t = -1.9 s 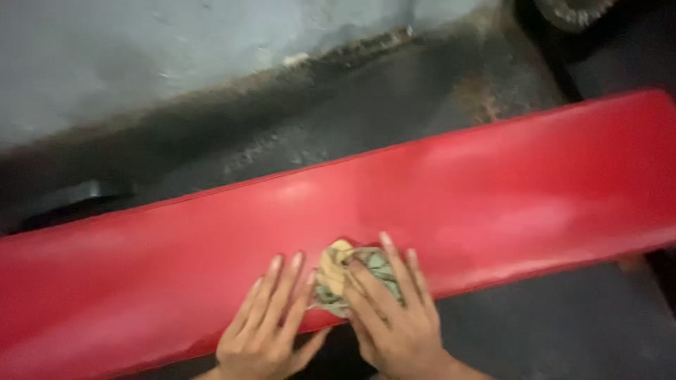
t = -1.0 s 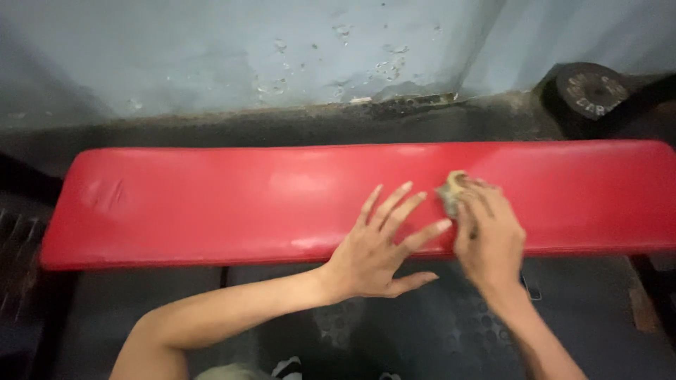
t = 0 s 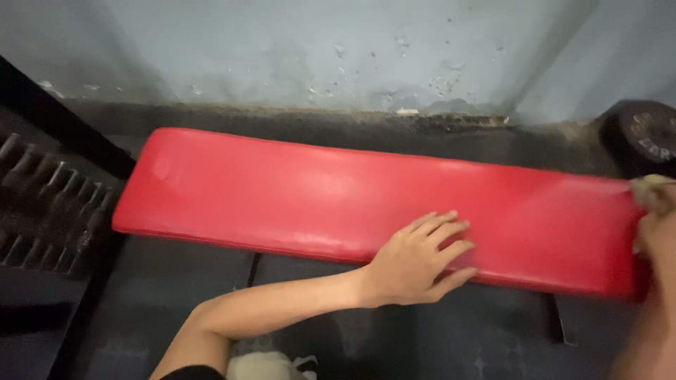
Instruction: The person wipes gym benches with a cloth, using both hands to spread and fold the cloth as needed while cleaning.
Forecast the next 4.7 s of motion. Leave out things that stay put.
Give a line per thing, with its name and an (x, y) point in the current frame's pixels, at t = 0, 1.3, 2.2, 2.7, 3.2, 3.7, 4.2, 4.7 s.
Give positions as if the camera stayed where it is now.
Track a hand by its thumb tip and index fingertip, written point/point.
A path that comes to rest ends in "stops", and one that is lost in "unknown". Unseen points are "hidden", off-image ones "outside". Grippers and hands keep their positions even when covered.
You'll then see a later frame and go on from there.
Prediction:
crumpled green and yellow cloth: (654, 201) (263, 212) (168, 148) (184, 212) (316, 226) (368, 278) (291, 239) (299, 226)
left hand: (469, 273)/(465, 237) (274, 225)/(263, 189) (170, 132)/(171, 134) (196, 206)/(170, 171) (341, 263)/(344, 220) (377, 299)/(389, 273) (277, 195)/(262, 128) (278, 153)/(286, 124)
right hand: (649, 213)/(645, 187) (319, 280)/(315, 261) (316, 299)/(310, 307) (274, 296)/(269, 305) (310, 292)/(306, 300) (305, 328)/(310, 311) (276, 263)/(301, 179) (289, 255)/(286, 201)

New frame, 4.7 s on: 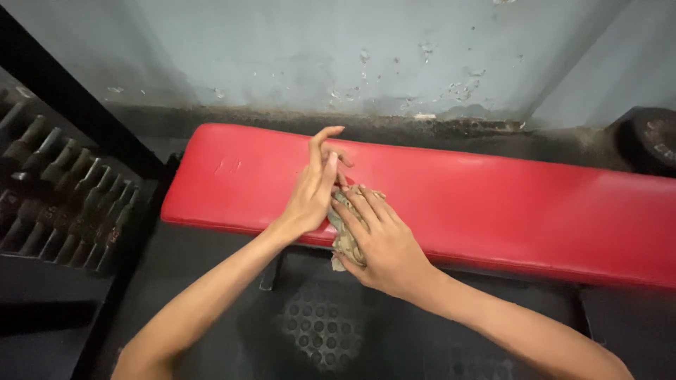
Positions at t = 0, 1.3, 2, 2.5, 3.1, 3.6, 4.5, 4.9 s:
crumpled green and yellow cloth: (351, 228) (344, 226) (346, 226) (280, 172) (179, 157) (297, 228) (259, 162) (245, 138)
left hand: (334, 156)/(338, 129) (313, 148)/(325, 126) (359, 265)/(381, 245) (288, 189)/(297, 169) (203, 157)/(173, 158) (307, 217)/(275, 219) (175, 115)/(209, 119) (159, 118)/(201, 127)
right hand: (339, 257)/(339, 203) (337, 254)/(329, 208) (344, 253)/(344, 198) (337, 275)/(347, 228) (342, 322)/(329, 335) (320, 292)/(328, 239) (255, 176)/(251, 133) (241, 144)/(249, 132)

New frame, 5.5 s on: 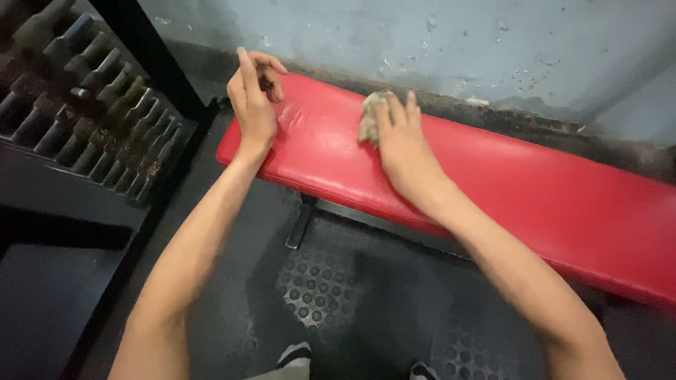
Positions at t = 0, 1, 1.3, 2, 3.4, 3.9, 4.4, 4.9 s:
crumpled green and yellow cloth: (373, 118) (332, 175) (400, 117) (377, 138) (343, 165) (379, 146) (359, 157) (386, 120)
left hand: (239, 58)/(278, 77) (269, 63)/(309, 100) (286, 63)/(313, 101) (320, 94)/(314, 123) (326, 94)/(318, 121) (324, 98)/(315, 125) stops
right hand: (379, 149)/(370, 107) (348, 198)/(318, 160) (397, 139)/(388, 120) (384, 155)/(379, 119) (337, 196)/(327, 148) (368, 170)/(368, 127) (358, 181)/(337, 138) (393, 149)/(373, 105)

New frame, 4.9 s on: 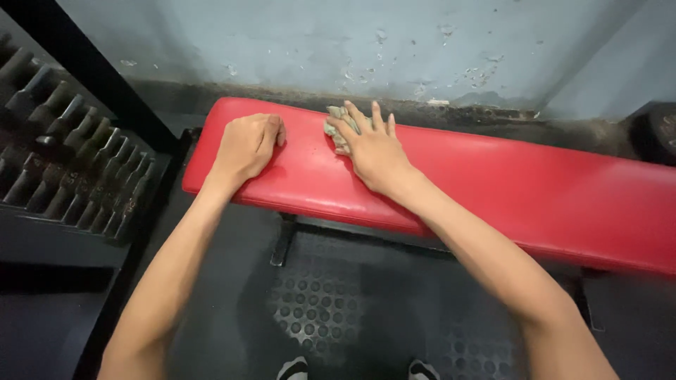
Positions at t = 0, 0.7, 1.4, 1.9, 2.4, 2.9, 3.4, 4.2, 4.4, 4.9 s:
crumpled green and yellow cloth: (342, 129) (227, 174) (253, 150) (431, 201) (365, 176) (321, 117) (664, 174) (419, 196) (431, 205) (496, 215)
left hand: (276, 114)/(277, 140) (131, 113)/(182, 111) (139, 105)/(206, 115) (342, 141)/(343, 154) (288, 140)/(312, 111) (312, 150)/(325, 132) (402, 195)/(409, 166) (377, 154)/(403, 150) (406, 162)/(413, 157) (454, 186)/(453, 161)
right hand: (353, 155)/(328, 117) (237, 183)/(215, 156) (266, 168)/(242, 160) (419, 242)/(408, 202) (344, 218)/(337, 172) (313, 144)/(307, 119) (644, 185)/(639, 170) (401, 231)/(389, 174) (426, 237)/(423, 184) (479, 230)/(499, 198)

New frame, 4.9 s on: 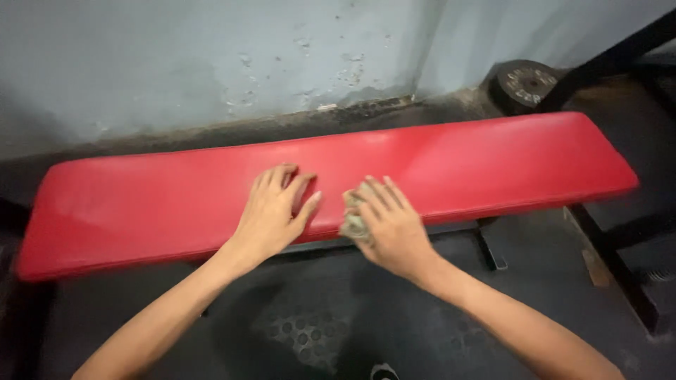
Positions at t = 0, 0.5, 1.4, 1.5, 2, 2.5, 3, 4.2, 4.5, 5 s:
crumpled green and yellow cloth: (358, 215) (587, 183) (330, 153) (393, 136) (611, 156) (417, 179) (256, 232) (215, 241) (129, 252) (232, 237)
left hand: (316, 199)/(312, 174) (361, 227)/(358, 173) (324, 189)/(302, 143) (343, 202)/(332, 156) (357, 213)/(350, 172) (350, 207)/(337, 159) (197, 172)/(253, 143) (84, 151)/(166, 151) outside/(28, 206) (146, 181)/(159, 177)
right hand: (349, 233)/(355, 200) (569, 178)/(580, 164) (328, 165)/(324, 144) (386, 143)/(388, 134) (599, 152)/(599, 151) (411, 182)/(413, 150) (255, 255)/(242, 212) (203, 272)/(183, 232) (135, 283)/(93, 250) (248, 248)/(204, 225)

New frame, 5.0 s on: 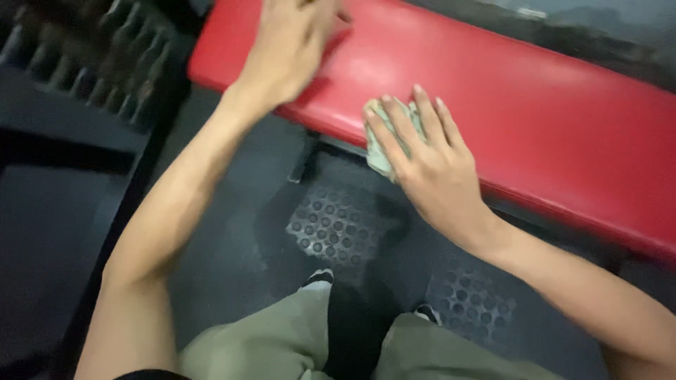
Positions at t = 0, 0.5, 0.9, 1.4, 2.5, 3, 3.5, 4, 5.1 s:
crumpled green and yellow cloth: (391, 137) (592, 182) outside outside outside outside outside outside outside
left hand: (329, 16)/(339, 18) (517, 166)/(544, 107) (589, 229)/(646, 173) (596, 232)/(653, 178) outside outside outside outside outside
right hand: (397, 156)/(372, 108) (532, 203)/(608, 140) outside outside (666, 261)/outside (658, 262)/outside (658, 263)/outside (657, 262)/outside outside

